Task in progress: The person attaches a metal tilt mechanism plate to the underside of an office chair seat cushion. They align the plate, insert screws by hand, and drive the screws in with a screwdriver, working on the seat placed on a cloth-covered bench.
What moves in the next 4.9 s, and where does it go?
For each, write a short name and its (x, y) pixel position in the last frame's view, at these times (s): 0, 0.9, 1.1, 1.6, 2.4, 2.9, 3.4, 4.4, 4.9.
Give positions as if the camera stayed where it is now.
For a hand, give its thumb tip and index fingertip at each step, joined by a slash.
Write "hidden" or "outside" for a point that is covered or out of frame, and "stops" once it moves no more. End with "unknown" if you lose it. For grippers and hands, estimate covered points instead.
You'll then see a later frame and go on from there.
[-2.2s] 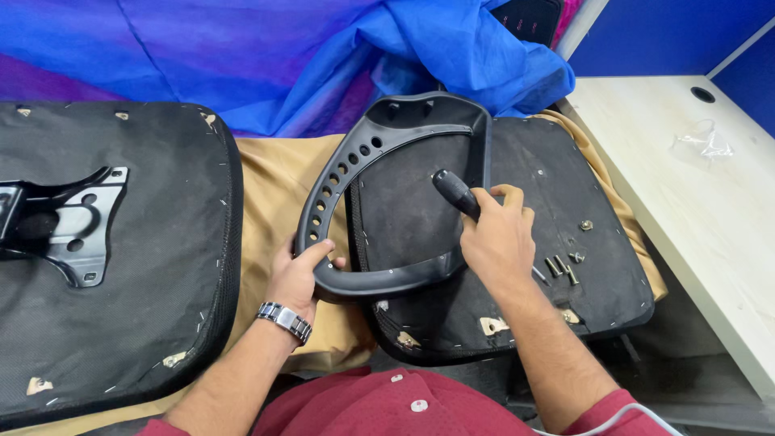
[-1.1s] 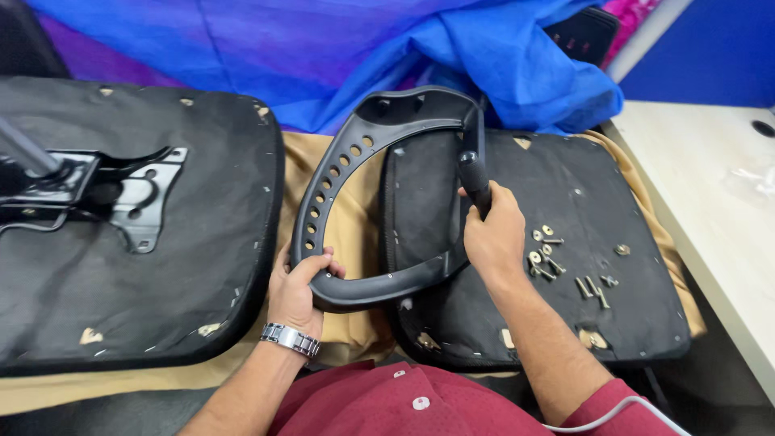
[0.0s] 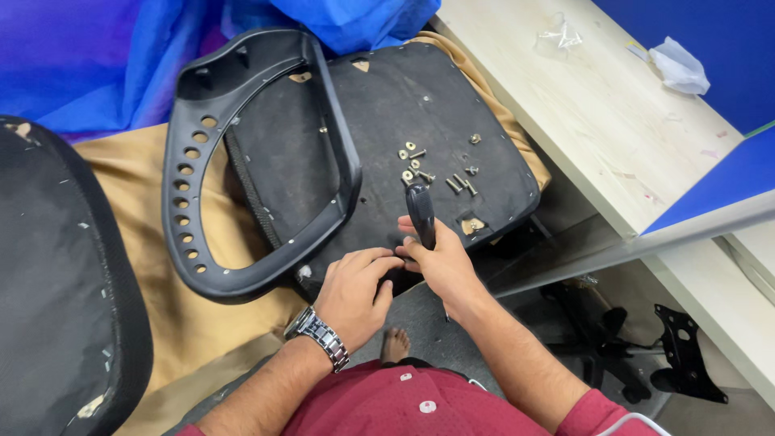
black-handled screwdriver: (426, 233) (466, 209) (480, 198) (380, 237) (187, 324) (161, 334) (149, 353) (80, 336) (59, 342)
metal bolt: (471, 188) (499, 189) (504, 184) (298, 311) hidden hidden hidden outside outside
left hand: (388, 285)/(397, 265) (405, 261)/(412, 253) (398, 263)/(407, 256) (342, 298)/(352, 283) (141, 356)/(154, 341) (102, 380)/(110, 372) (109, 375)/(132, 366) (125, 372)/(131, 354) (126, 365)/(139, 345)
right hand: (409, 239)/(403, 221) (454, 211)/(463, 214) (464, 200)/(468, 206) (357, 240)/(361, 242) (157, 347)/(183, 350) (133, 351)/(156, 365) (119, 372)/(147, 388) (51, 357)/(74, 335) (20, 352)/(63, 318)

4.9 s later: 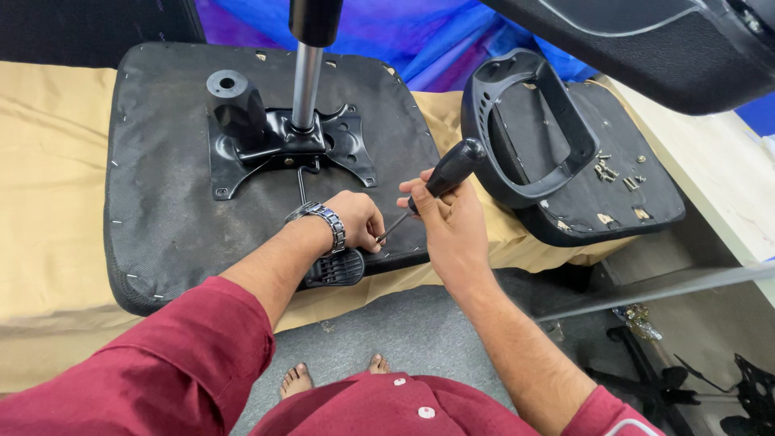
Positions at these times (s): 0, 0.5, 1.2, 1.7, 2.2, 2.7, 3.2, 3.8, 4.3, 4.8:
black-handled screwdriver: (432, 189) (432, 188) (433, 191) (426, 191) (420, 185) stops
right hand: (420, 186)/(424, 178) (414, 192)/(422, 180) (415, 195)/(425, 183) (407, 198)/(417, 181) (399, 196)/(406, 181) (394, 206)/(404, 189) (388, 204)/(396, 196) (390, 199)/(393, 173) (392, 205)/(395, 192) (395, 201)/(405, 187)

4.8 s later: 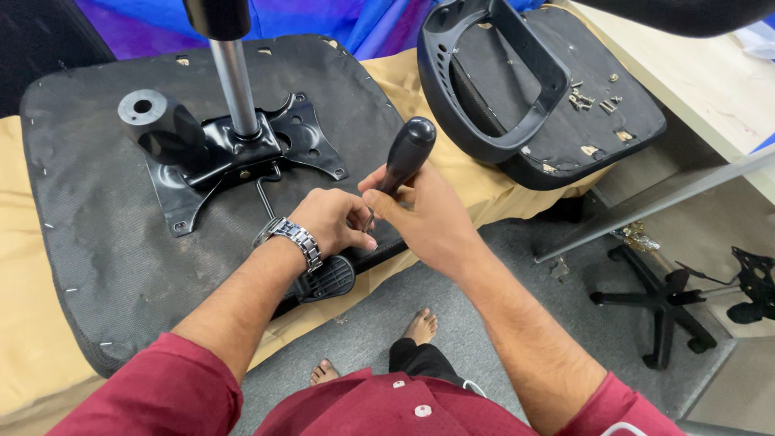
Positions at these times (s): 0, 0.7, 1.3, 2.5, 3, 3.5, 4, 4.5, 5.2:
black-handled screwdriver: (396, 174) (379, 176) (387, 178) (402, 172) (389, 169) (388, 174) (387, 170) (399, 173) (396, 167)
right hand: (371, 198)/(380, 180) (359, 206)/(367, 187) (362, 208)/(363, 196) (373, 201)/(377, 191) (367, 194)/(368, 176) (363, 203)/(373, 184) (365, 198)/(365, 182) (374, 204)/(374, 181) (377, 196)/(372, 166)

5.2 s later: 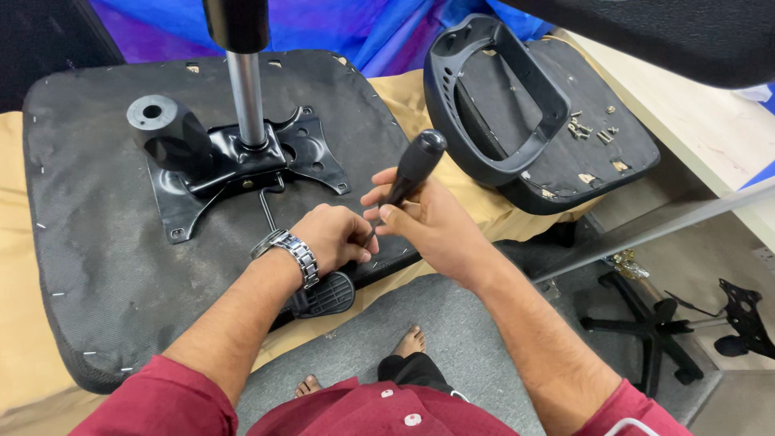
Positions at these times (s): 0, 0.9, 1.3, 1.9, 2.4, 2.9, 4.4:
right hand: (383, 211)/(379, 181) (369, 223)/(373, 214) (369, 225)/(365, 198) (375, 219)/(374, 189) (376, 223)/(379, 206) (381, 214)/(378, 178) (378, 223)/(381, 214)

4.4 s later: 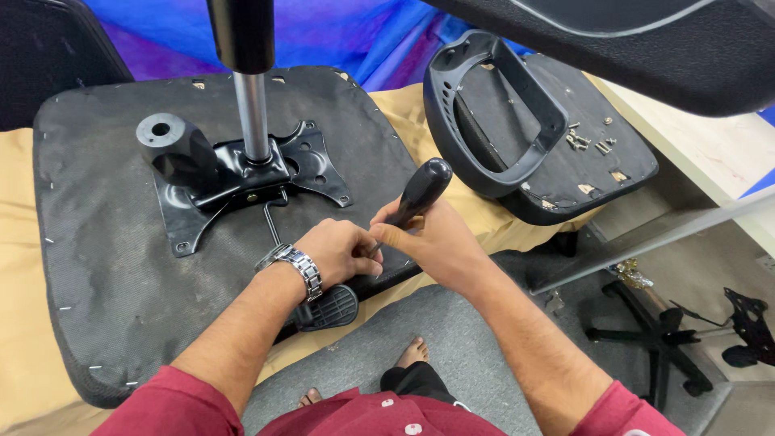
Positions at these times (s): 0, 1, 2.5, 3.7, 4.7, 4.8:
left hand: (378, 271)/(369, 266) (379, 261)/(381, 257) (384, 249)/(382, 241) (385, 252)/(383, 243) (385, 254)/(384, 249) (385, 255)/(381, 250)
right hand: (380, 234)/(383, 225) (382, 229)/(382, 203) (378, 231)/(383, 205) (380, 232)/(381, 192) (384, 225)/(395, 199) (381, 227)/(382, 207)

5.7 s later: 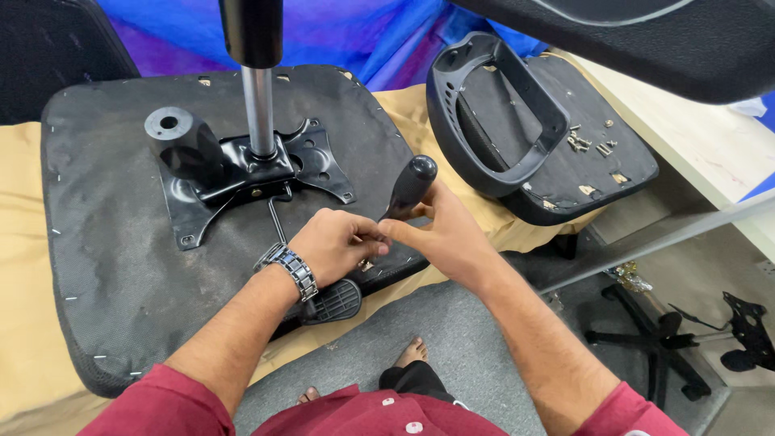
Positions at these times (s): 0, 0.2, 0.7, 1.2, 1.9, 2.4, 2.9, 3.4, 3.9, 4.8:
right hand: (383, 227)/(393, 195) (387, 226)/(396, 193) (380, 227)/(383, 187) (386, 233)/(398, 213) (377, 233)/(386, 208) (383, 230)/(391, 208) (381, 237)/(382, 205) (378, 233)/(389, 213) (375, 239)/(393, 218) (380, 234)/(381, 214)

